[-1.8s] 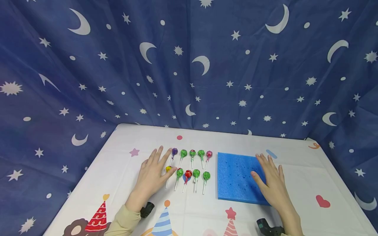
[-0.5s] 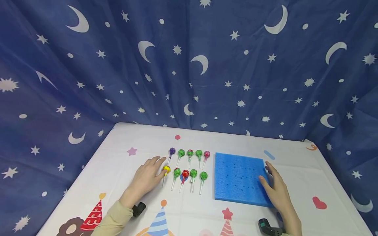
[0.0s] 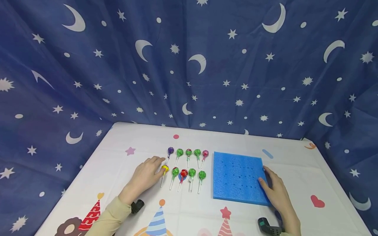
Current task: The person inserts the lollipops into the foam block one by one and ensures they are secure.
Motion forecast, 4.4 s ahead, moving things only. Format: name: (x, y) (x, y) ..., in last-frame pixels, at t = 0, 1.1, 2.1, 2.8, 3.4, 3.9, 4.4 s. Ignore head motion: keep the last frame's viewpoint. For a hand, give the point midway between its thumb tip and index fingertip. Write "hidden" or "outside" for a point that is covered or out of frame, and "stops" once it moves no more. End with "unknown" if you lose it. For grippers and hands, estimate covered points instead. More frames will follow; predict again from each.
yellow lollipop: (165, 169) (165, 168) (164, 168) (166, 166) (173, 166) (183, 163) (196, 160)
left hand: (164, 164) (168, 166) (166, 169) (169, 167) (176, 167) (185, 164) (197, 161)

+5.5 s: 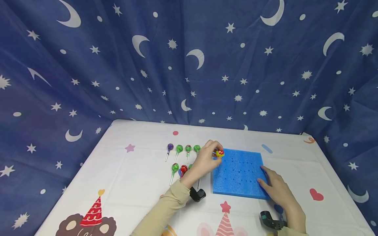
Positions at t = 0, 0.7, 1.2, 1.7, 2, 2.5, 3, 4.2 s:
yellow lollipop: (220, 153) (233, 150) (245, 150) (254, 151) (256, 152) (256, 152) (256, 153) (255, 157)
left hand: (221, 154) (234, 150) (246, 151) (256, 152) (258, 152) (258, 153) (257, 153) (257, 157)

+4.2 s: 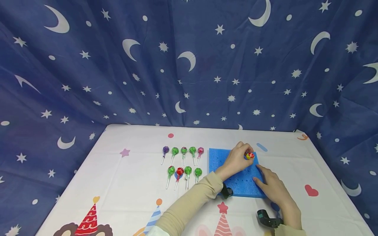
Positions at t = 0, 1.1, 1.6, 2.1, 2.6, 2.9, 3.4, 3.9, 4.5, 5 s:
left hand: (252, 156) (244, 160) (234, 162) (217, 165) (198, 163) (185, 159) (171, 158) (170, 165) (172, 169) (172, 169)

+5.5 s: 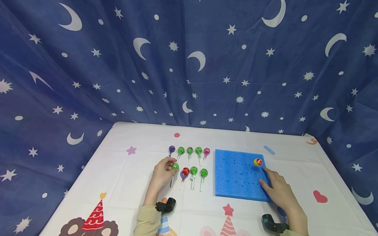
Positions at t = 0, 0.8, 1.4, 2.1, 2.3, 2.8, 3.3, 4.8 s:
green lollipop: (175, 167) (188, 165) (205, 169) (223, 166) (228, 164) (235, 158) (241, 155) (248, 154)
left hand: (176, 166) (189, 164) (206, 168) (224, 166) (229, 163) (236, 158) (242, 155) (249, 157)

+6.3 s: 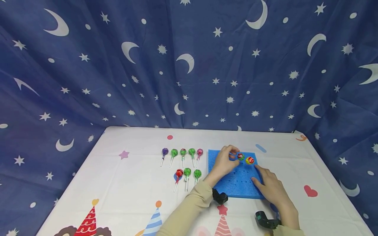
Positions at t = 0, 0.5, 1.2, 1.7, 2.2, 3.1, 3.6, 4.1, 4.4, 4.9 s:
left hand: (238, 156) (231, 159) (210, 162) (197, 166) (184, 168) (181, 171) (181, 172) (179, 172) (179, 170) (184, 166)

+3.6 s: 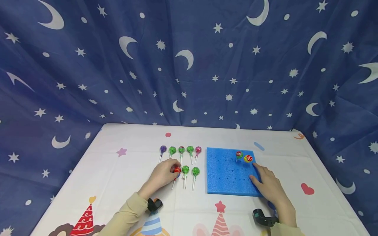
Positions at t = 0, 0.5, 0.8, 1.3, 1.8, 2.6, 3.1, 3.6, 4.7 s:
red lollipop: (177, 170) (176, 169) (176, 167) (180, 164) (190, 160) (208, 153) (218, 148) (224, 146) (227, 149)
left hand: (179, 170) (177, 169) (177, 168) (182, 164) (191, 160) (209, 154) (219, 149) (224, 146) (227, 150)

